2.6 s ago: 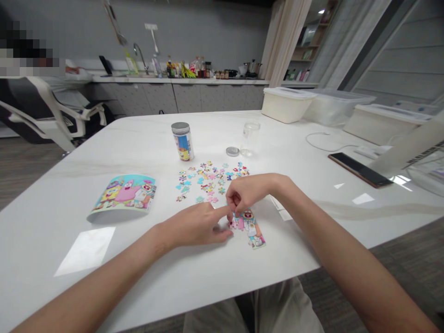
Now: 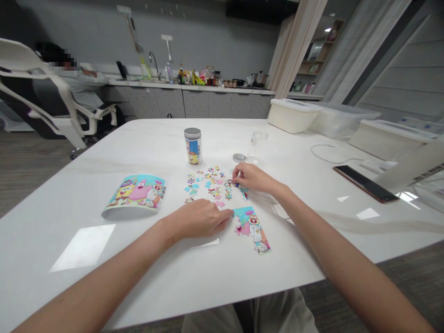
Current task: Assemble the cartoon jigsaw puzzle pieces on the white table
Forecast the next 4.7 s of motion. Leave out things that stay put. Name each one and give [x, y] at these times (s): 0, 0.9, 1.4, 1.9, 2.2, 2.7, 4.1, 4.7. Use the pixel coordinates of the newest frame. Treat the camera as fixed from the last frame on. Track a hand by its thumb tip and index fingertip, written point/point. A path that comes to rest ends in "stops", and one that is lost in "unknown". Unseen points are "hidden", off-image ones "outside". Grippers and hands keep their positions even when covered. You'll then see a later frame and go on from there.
pink and white jigsaw piece: [234, 181] [236, 215] [235, 217] [236, 222] [237, 223] [238, 224] [236, 218] [236, 218]
left hand: [224, 218]/[224, 217] [227, 232]/[229, 236] [234, 238]/[228, 242] [233, 237]/[232, 242] [233, 238]/[232, 242] [234, 238]/[233, 242] [231, 228]/[227, 214] [230, 224]/[225, 213]
right hand: [233, 180]/[234, 180] [240, 215]/[234, 220] [241, 216]/[236, 221] [240, 218]/[234, 221] [240, 218]/[236, 222] [241, 214]/[239, 212] [239, 199]/[243, 202] [243, 197]/[250, 200]

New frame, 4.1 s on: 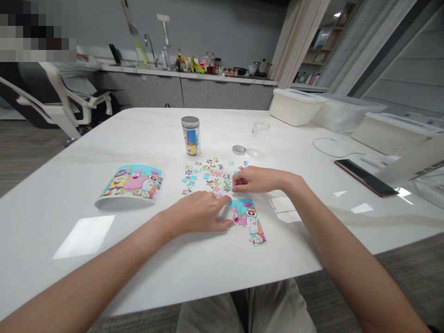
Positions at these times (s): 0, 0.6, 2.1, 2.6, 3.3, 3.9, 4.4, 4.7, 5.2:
left hand: [229, 220]/[225, 206] [228, 216]/[222, 205] [226, 215]/[221, 202] [224, 204]/[218, 198] [213, 193]/[209, 192] [211, 191]/[207, 192] [203, 188]/[199, 184] [190, 186]/[179, 194] [197, 187]/[187, 195]
right hand: [237, 192]/[242, 195] [242, 189]/[249, 193] [247, 175]/[252, 183] [245, 183]/[247, 183] [258, 173]/[258, 172] [249, 175]/[246, 176] [243, 176]/[240, 174] [231, 168]/[232, 169] [230, 169]/[227, 166]

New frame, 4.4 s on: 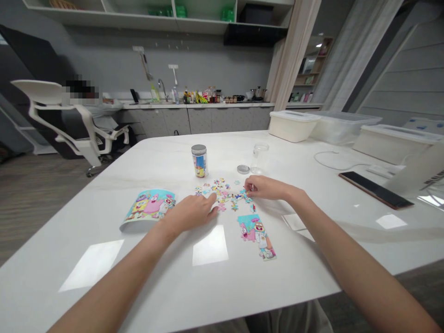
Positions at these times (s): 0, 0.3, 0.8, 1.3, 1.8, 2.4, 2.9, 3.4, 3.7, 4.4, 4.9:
left hand: [214, 207]/[210, 204] [201, 206]/[191, 214] [207, 206]/[198, 215] [211, 206]/[202, 215] [211, 206]/[202, 215] [211, 206]/[202, 216] [206, 198]/[200, 202] [207, 202]/[202, 204] stops
right hand: [249, 194]/[246, 192] [238, 187]/[239, 188] [237, 187]/[233, 185] [235, 190]/[233, 190] [234, 194]/[232, 192] [234, 193]/[234, 192] [234, 195]/[232, 195] [234, 195]/[233, 193] [235, 197]/[232, 191] [239, 200]/[240, 194] [233, 193]/[232, 194]

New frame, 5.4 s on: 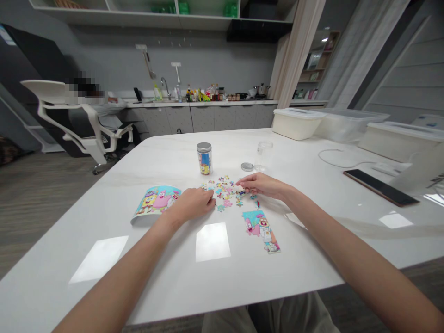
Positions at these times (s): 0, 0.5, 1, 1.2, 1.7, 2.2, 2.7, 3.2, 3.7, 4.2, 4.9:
left hand: [212, 199]/[208, 202] [200, 192]/[199, 194] [205, 197]/[202, 199] [207, 197]/[204, 198] [208, 197]/[205, 197] [208, 197]/[207, 196] [208, 199]/[206, 195] [207, 197]/[208, 194] [213, 200]/[210, 200] [224, 193]/[212, 194] [220, 188]/[214, 185]

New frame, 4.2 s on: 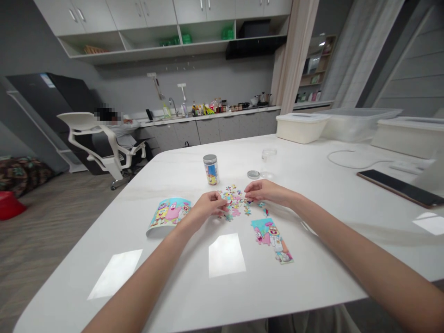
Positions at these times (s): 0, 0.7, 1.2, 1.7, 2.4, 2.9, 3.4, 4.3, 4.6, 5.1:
left hand: [231, 202]/[221, 203] [228, 197]/[222, 195] [226, 194]/[221, 194] [228, 201]/[221, 192] [226, 194]/[223, 191] [228, 200]/[218, 196] [228, 198]/[222, 194] [228, 200]/[223, 198] stops

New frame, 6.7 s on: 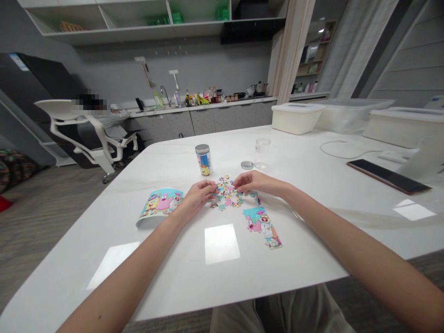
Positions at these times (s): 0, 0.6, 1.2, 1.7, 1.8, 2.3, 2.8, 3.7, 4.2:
right hand: [237, 192]/[234, 188] [247, 188]/[237, 184] [246, 177]/[238, 176] [243, 189]/[237, 191] [239, 201]/[237, 201] [238, 203]/[235, 202] [243, 194]/[237, 195] [245, 173]/[243, 174] [253, 166]/[253, 160]

